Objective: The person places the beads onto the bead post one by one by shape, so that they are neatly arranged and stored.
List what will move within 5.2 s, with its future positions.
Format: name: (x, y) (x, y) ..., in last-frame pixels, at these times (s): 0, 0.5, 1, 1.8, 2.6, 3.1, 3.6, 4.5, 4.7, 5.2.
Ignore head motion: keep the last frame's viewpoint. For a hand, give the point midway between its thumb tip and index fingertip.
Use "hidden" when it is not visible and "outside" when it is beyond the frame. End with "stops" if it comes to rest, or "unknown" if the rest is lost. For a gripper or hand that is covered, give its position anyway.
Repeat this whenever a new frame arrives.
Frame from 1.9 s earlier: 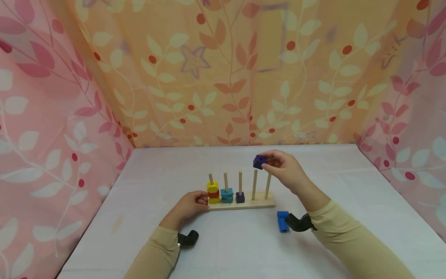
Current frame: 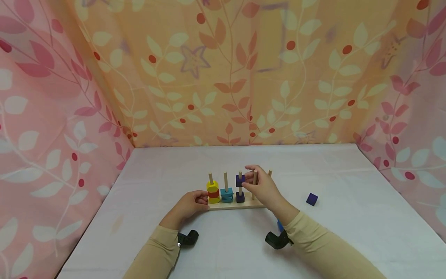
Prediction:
purple cube bead: (240, 181) (240, 188) (240, 193) stops
purple cube bead: (311, 199) (311, 199) (311, 199) (311, 199) (311, 199) (311, 199) (313, 199) (299, 178) (289, 172) (269, 164)
right hand: (243, 176) (242, 187) (243, 193) (249, 191) (297, 189) (311, 194) (310, 201) (298, 178) (288, 173) (268, 165)

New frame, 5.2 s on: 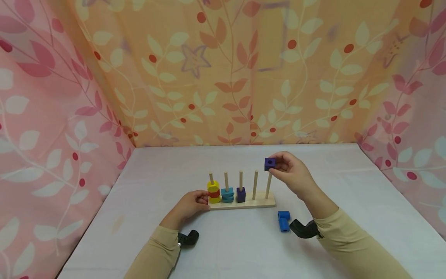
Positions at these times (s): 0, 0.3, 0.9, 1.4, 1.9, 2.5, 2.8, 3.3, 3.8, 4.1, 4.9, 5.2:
purple cube bead: (270, 164) (259, 164) (245, 167) (241, 170) (241, 178) (240, 187) stops
right hand: (269, 165) (258, 166) (244, 168) (241, 170) (242, 177) (243, 188) (243, 187) (252, 186) (272, 195) (281, 206) (286, 213) (286, 211)

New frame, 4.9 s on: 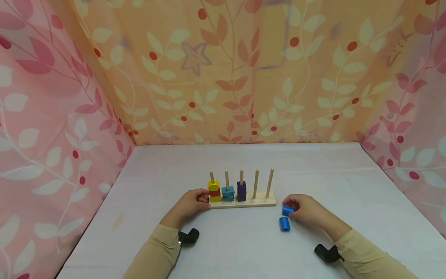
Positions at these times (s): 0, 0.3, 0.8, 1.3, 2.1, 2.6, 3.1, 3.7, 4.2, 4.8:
blue cylinder bead: (288, 211) (290, 208) (290, 185) (280, 163) (260, 165) (257, 170) (256, 186) (254, 195) stops
right hand: (286, 212) (286, 210) (286, 186) (277, 163) (257, 167) (255, 171) (255, 188) (256, 195) (259, 192) (280, 209)

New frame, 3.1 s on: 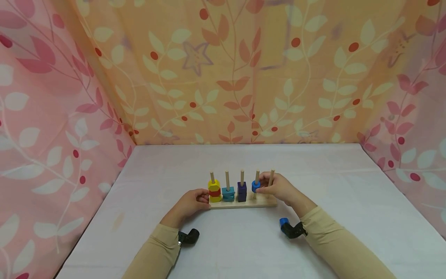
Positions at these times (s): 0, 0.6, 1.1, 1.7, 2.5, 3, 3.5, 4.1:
blue cylinder bead: (256, 187) (254, 195) stops
blue cylinder bead: (284, 222) (284, 222) (284, 222) (284, 222) (284, 210) (284, 169) (274, 157) (262, 168)
right hand: (255, 188) (256, 195) (259, 193) (280, 210) (280, 213) (280, 171) (270, 156) (258, 167)

